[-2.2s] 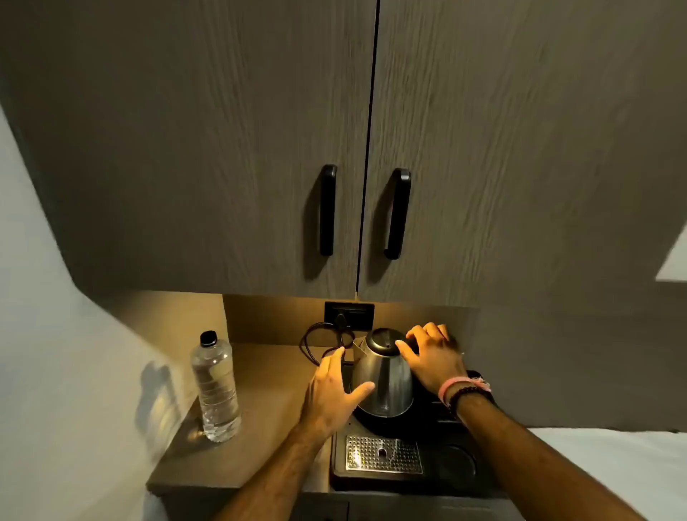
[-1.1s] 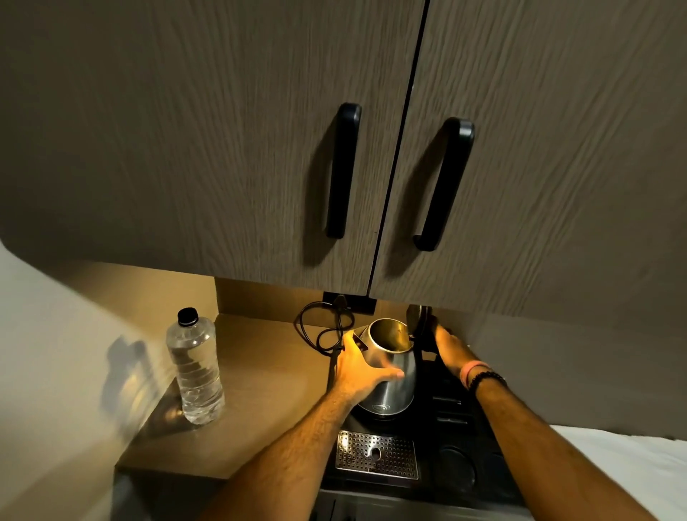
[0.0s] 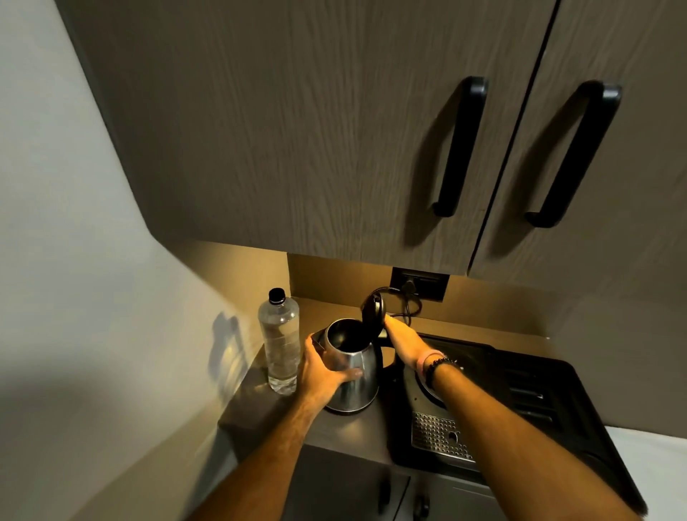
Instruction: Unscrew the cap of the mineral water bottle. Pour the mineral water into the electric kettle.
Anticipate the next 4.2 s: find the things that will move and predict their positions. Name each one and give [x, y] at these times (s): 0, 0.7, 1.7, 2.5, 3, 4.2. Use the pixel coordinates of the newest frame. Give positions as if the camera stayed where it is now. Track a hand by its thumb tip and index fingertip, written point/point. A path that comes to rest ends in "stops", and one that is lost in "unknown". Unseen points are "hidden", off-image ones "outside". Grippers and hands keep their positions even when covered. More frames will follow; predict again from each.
clear plastic water bottle: [282, 344] [282, 344] [282, 344] [281, 340] [285, 362] [276, 367]
black bottle cap: [277, 295] [277, 295] [299, 407] stops
left hand: [364, 376]/[314, 338] [284, 297]/[278, 286] [303, 415]/[299, 401] [305, 332]/[269, 320] [312, 361]/[292, 318] [302, 375]/[294, 329]
right hand: [374, 314]/[364, 322] [373, 337]/[382, 301] [366, 332]/[382, 302] [366, 328]/[378, 303] [370, 320]/[386, 301] [370, 321]/[384, 303]

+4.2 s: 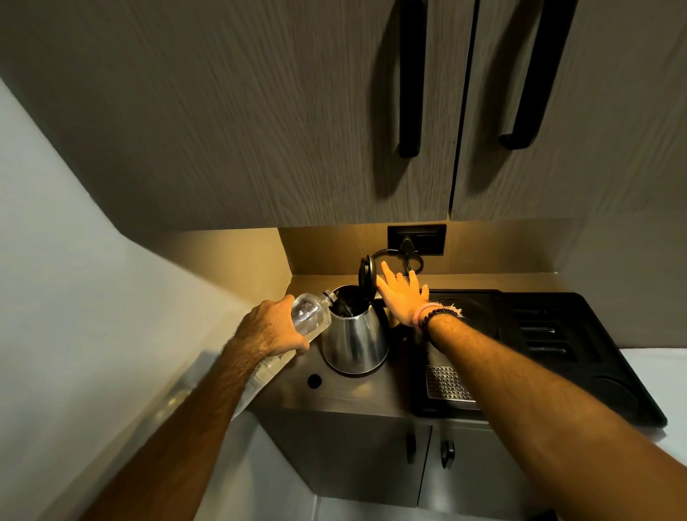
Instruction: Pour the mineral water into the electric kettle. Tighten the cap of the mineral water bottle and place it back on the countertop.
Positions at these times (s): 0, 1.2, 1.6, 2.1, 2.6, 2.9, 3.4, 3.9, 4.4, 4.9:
clear plastic water bottle: [281, 346] [282, 348] [283, 351] [285, 339] [281, 326] stops
black bottle cap: [315, 380] [315, 380] [315, 380] [315, 380] [315, 380] [315, 380] [317, 380] [263, 279] stops
left hand: [309, 349]/[294, 307] [308, 351]/[295, 309] [309, 352]/[294, 311] [312, 329]/[275, 303] [308, 315]/[260, 303] [315, 355]/[275, 345] [316, 374]/[312, 372] [272, 273]/[264, 270] [271, 277]/[264, 274] [268, 279]/[262, 275]

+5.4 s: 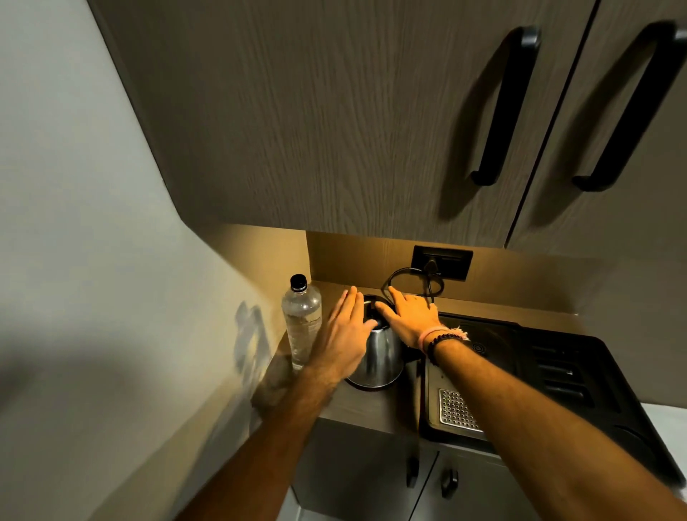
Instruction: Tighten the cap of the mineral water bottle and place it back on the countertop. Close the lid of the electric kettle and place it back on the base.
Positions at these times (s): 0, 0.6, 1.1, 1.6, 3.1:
stainless steel electric kettle: [376, 346] [378, 344] [423, 302] [491, 326] [501, 331]
left hand: [373, 317]/[357, 288] [387, 328]/[352, 294] [437, 306]/[379, 258] [513, 330]/[450, 280] [514, 348]/[457, 281]
right hand: [377, 303]/[392, 289] [405, 328]/[405, 317] [457, 287]/[458, 273] [533, 312]/[532, 299] [550, 328]/[565, 300]

